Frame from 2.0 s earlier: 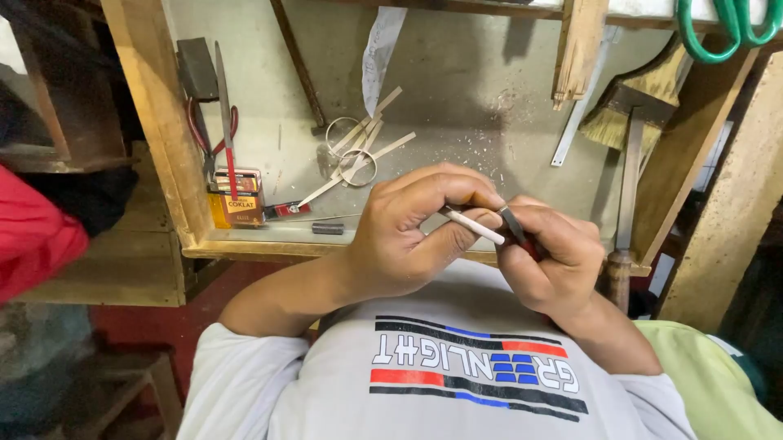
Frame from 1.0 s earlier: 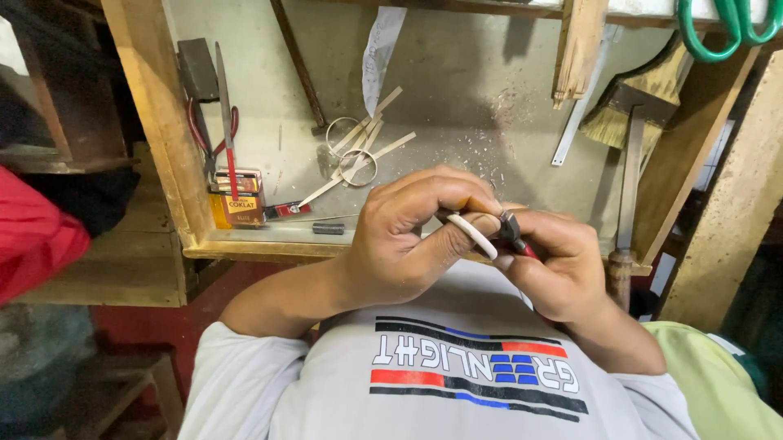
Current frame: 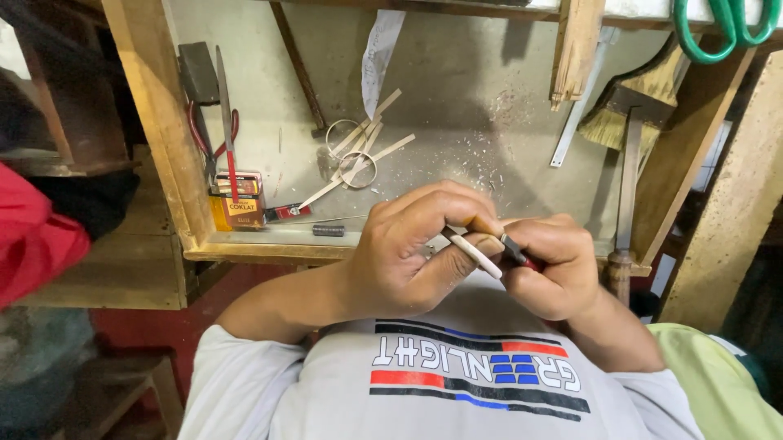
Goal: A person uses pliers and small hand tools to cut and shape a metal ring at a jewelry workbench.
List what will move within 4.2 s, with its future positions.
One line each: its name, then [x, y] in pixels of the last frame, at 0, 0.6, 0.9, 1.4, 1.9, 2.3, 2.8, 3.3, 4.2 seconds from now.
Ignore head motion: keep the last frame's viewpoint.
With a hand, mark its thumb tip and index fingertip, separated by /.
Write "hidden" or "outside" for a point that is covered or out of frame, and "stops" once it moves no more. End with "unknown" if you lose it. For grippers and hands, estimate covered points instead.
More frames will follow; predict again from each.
red-handled flat-nose pliers: [519, 254] [528, 264] [526, 256] [529, 257] [533, 258] [535, 261] [537, 252] [530, 257] [522, 250]
metal bangle with clasp: [472, 252] [474, 259] [474, 252] [480, 258] [486, 261] [489, 276] [496, 287] [482, 270] [469, 254]
left hand: [493, 246]/[493, 229] [490, 250]/[502, 238] [487, 245]/[501, 230] [499, 247]/[507, 233] [499, 265]/[509, 242] [511, 282]/[517, 251] [487, 302]/[497, 272] [483, 261]/[505, 244] [497, 256]/[477, 209]
right hand: [513, 263]/[494, 262] [506, 277]/[486, 264] [507, 268]/[488, 258] [526, 267]/[498, 258] [521, 258]/[493, 257] [521, 273]/[502, 259] [526, 251]/[502, 248] [515, 253]/[495, 245] [525, 252]/[502, 242]

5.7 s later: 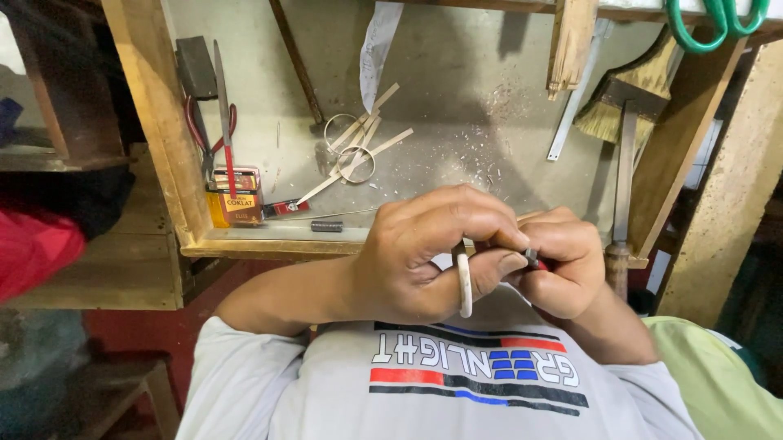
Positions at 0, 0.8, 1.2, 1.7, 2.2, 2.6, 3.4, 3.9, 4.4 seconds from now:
red-handled flat-nose pliers: [533, 259] [540, 246] [571, 223] [552, 243] [537, 244] [544, 232] [600, 245] [580, 233] [555, 245]
metal bangle with clasp: [464, 276] [475, 291] [482, 284] [480, 251] [478, 224] [481, 203] [482, 244] [489, 267] [496, 275]
left hand: [516, 259]/[518, 240] [508, 287]/[515, 256] [511, 269]/[502, 255] [495, 244]/[493, 247] [492, 191]/[469, 210] [488, 194]/[479, 138] [488, 213]/[486, 207] [498, 242]/[485, 235] [497, 252]/[490, 238]
right hand: [510, 263]/[517, 273] [516, 245]/[510, 255] [546, 242]/[526, 228] [538, 225]/[533, 227] [514, 252]/[505, 251] [512, 244]/[506, 237] [554, 229]/[553, 225] [539, 218]/[539, 208] [538, 219]/[537, 208]

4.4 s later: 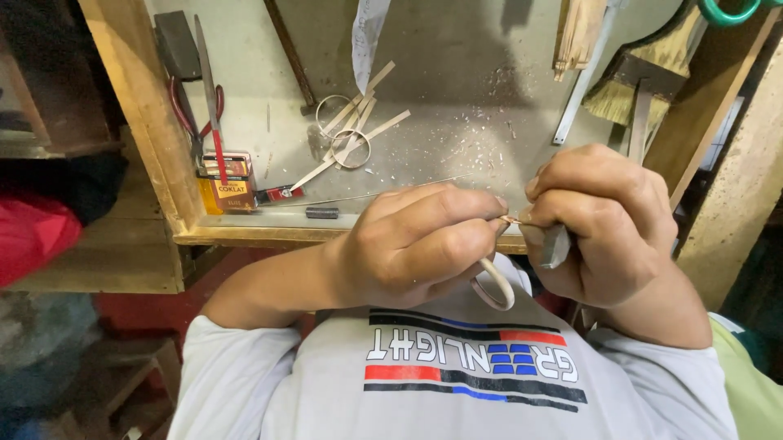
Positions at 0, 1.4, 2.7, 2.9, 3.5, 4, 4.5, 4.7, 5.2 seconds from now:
red-handled flat-nose pliers: [555, 244] [533, 241] [570, 245] [548, 255] [604, 246] [583, 227] [558, 206] [566, 197] [562, 206]
metal bangle with clasp: [491, 276] [519, 285] [480, 279] [494, 287] [503, 265] [508, 204] [499, 191] stops
left hand: [491, 253]/[485, 237] [497, 259]/[489, 260] [507, 241]/[473, 240] [506, 251]/[483, 245] [501, 232]/[474, 239] [480, 232]/[496, 206] [487, 239]/[515, 215] [494, 237]/[522, 222] [493, 238]/[508, 217]
right hand: [538, 217]/[537, 203] [527, 230]/[524, 203] [539, 233]/[546, 205] [527, 238]/[543, 210] [542, 335]/[558, 209] [543, 245]/[528, 207] [526, 226]/[527, 215] [537, 219]/[523, 220] [530, 223]/[526, 225]

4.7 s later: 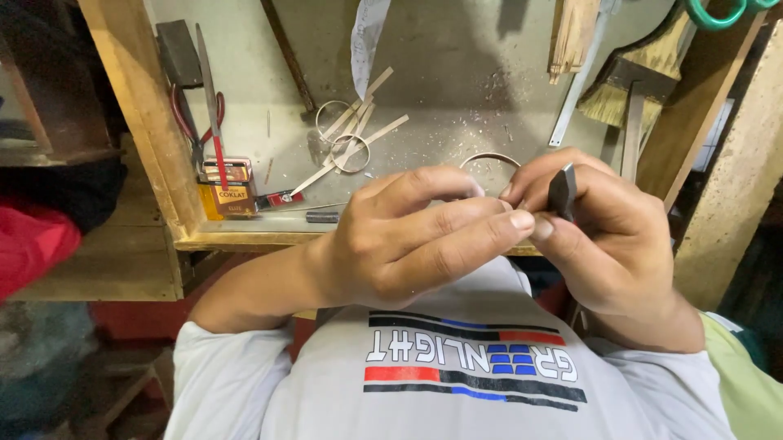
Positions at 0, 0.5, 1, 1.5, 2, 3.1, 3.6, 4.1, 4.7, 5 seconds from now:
red-handled flat-nose pliers: [563, 196] [559, 204] [553, 204] [573, 195] [563, 200] [562, 212] [551, 232] [544, 245] [575, 190] [568, 206]
metal bangle with clasp: [493, 183] [495, 186] [490, 186] [504, 185] [503, 182] [515, 211] [506, 211] [505, 216] [488, 178] [485, 175]
left hand: [493, 235]/[520, 220] [492, 236]/[506, 216] [486, 233]/[503, 214] [506, 218]/[508, 200] [495, 230]/[512, 215] [495, 218]/[503, 200] [495, 220]/[497, 203] [487, 223]/[497, 206] [484, 214]/[483, 189] [488, 214]/[484, 193]
right hand: [534, 218]/[521, 219] [527, 221]/[524, 224] [518, 218]/[520, 221] [533, 215]/[527, 201] [526, 211]/[527, 217] [557, 190]/[523, 192] [510, 217]/[518, 197] [511, 225]/[516, 204] [544, 197]/[539, 168] [561, 204]/[541, 187]

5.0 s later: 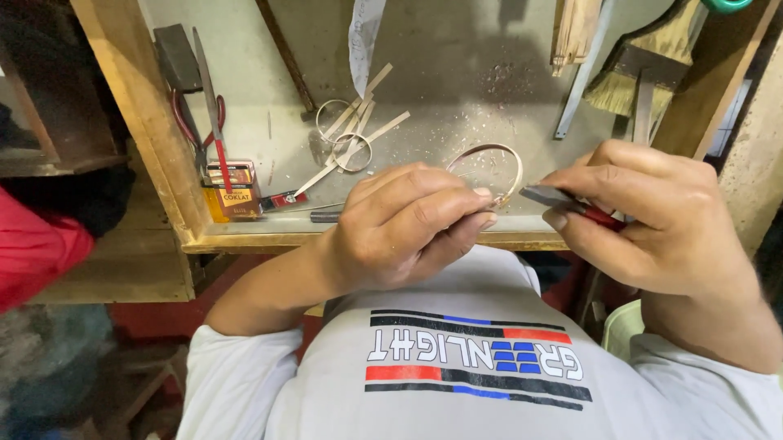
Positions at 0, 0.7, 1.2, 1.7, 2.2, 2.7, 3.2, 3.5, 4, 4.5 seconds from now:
red-handled flat-nose pliers: [573, 204] [563, 177] [585, 194] [586, 183] [580, 212] [586, 218] [571, 214] [569, 212] [607, 186] [581, 224]
metal bangle with clasp: [485, 177] [492, 188] [544, 245] [487, 232] [510, 234] [512, 246] [503, 235] [502, 233] [497, 226] [503, 208]
left hand: [489, 217]/[483, 195] [495, 220]/[495, 229] [504, 218]/[519, 187] [498, 206]/[500, 190] [505, 217]/[495, 189] [507, 221]/[498, 205] [498, 219]/[485, 191] [497, 219]/[486, 191] [498, 202]/[473, 184] [458, 187]/[468, 181]
right hand: [565, 202]/[544, 186] [526, 196]/[533, 179] [546, 207]/[545, 177] [554, 194]/[547, 165] [573, 212]/[540, 193] [580, 219]/[551, 195] [565, 202]/[553, 179] [563, 209]/[553, 177] [574, 177]/[570, 166] [531, 222]/[538, 210]

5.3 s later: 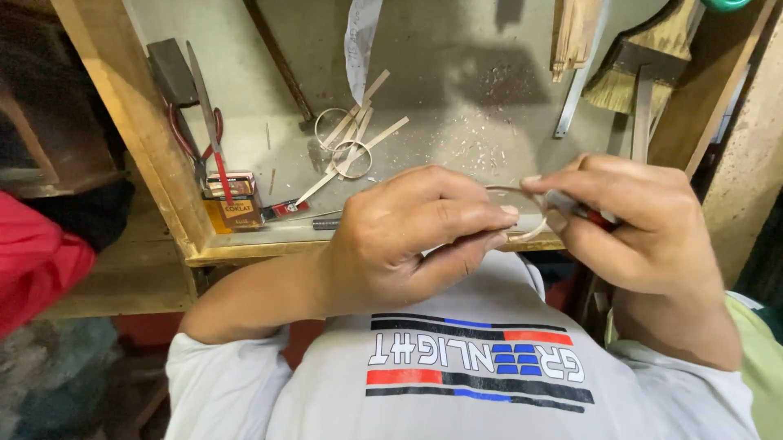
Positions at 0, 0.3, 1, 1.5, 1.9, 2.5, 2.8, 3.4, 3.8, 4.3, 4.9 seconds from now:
red-handled flat-nose pliers: [575, 208] [554, 235] [554, 240] [559, 239] [600, 193] [572, 230] [574, 208] [544, 201] [548, 181] [540, 180] [534, 167]
metal bangle with clasp: [514, 213] [513, 232] [498, 225] [499, 226] [497, 188] [510, 225] [477, 228] [463, 220] [452, 207] hidden hidden
left hand: [502, 238]/[510, 217] [503, 236]/[513, 217] [497, 236]/[504, 224] [502, 239]/[509, 224] [498, 231]/[495, 205] [489, 222]/[490, 194] [478, 204]/[482, 180] [470, 203]/[453, 188] [451, 178]/[429, 176] outside [336, 100]/[329, 96]
right hand: [552, 205]/[529, 181] [568, 234]/[523, 208] [577, 242]/[530, 214] [573, 243]/[523, 218] [582, 200]/[570, 177] [535, 236]/[526, 221] [531, 215]/[527, 181] [503, 203]/[501, 187] [519, 190]/[515, 161] [522, 185]/[516, 168] [518, 186]/[518, 144]

